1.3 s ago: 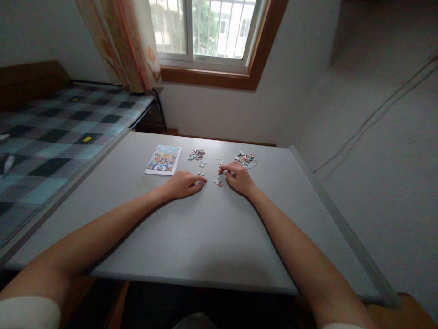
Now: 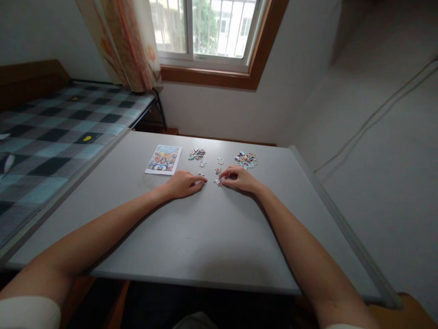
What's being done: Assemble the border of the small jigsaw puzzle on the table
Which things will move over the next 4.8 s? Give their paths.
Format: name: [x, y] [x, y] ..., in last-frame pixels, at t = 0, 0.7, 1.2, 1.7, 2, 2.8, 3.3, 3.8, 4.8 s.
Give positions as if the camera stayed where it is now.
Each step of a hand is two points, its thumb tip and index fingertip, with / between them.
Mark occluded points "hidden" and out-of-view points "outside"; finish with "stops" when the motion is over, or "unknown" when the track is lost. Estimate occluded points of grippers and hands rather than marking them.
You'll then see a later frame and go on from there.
right hand: [221, 183]/[220, 180] [221, 186]/[219, 180] [220, 183]/[220, 178] [219, 181]/[220, 176] [219, 181]/[219, 175] [220, 178]/[216, 176] [222, 175]/[217, 171] [224, 174]/[218, 173] [219, 176]/[216, 174]

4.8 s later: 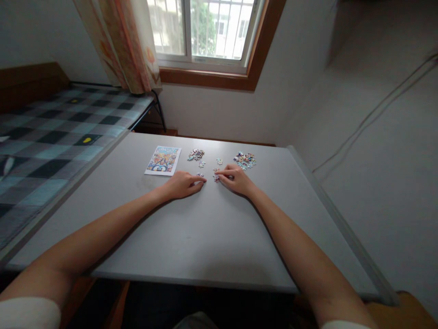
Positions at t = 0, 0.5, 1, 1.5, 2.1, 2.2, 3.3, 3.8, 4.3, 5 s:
right hand: [219, 176]/[215, 175] [218, 175]/[214, 175] [219, 175]/[218, 180] [224, 173]/[216, 171] [223, 174]/[215, 174] [223, 174]/[215, 177] [228, 173]/[217, 175] [222, 174]/[216, 178] stops

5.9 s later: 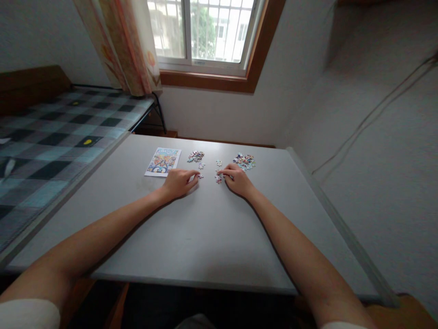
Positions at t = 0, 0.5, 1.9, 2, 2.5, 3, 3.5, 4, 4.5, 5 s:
right hand: [225, 175]/[216, 175] [224, 176]/[216, 175] [224, 174]/[217, 176] [223, 176]/[218, 179] [227, 173]/[219, 175] [225, 175]/[218, 179] [226, 175]/[219, 178] [221, 175]/[217, 166] [219, 178]/[216, 170] [221, 174]/[218, 170]

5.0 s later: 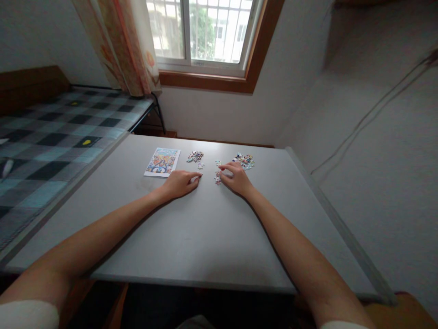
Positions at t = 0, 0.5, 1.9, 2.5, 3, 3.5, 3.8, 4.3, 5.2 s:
left hand: [197, 180]/[201, 177] [198, 179]/[201, 176] [197, 176]/[199, 175] [196, 173]/[198, 162] [197, 174]/[197, 160] [198, 174]/[197, 162] [198, 174]/[198, 162] [197, 175]/[198, 165] [195, 174]/[195, 166]

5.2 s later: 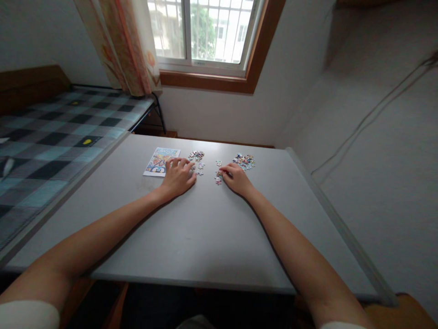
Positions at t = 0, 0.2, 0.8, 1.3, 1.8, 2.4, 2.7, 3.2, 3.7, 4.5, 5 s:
bluish jigsaw piece: [192, 167] [193, 168] [196, 172] [196, 173] [198, 172] [203, 178] [205, 179] [221, 166] [222, 160] [218, 167] [219, 167]
left hand: [195, 174]/[195, 166] [193, 173]/[193, 169] [193, 174]/[191, 173] [193, 174]/[191, 173] [194, 176]/[194, 175] [200, 179]/[199, 181] [203, 182]/[203, 183] [202, 185]/[201, 185] stops
right hand: [222, 173]/[218, 172] [222, 172]/[218, 172] [223, 172]/[218, 170] [223, 172]/[218, 169] [223, 172]/[218, 169] [213, 178]/[211, 174] [207, 182]/[205, 184] [222, 167]/[222, 167] [223, 159]/[222, 158] [220, 168]/[218, 167] [220, 168]/[218, 168]

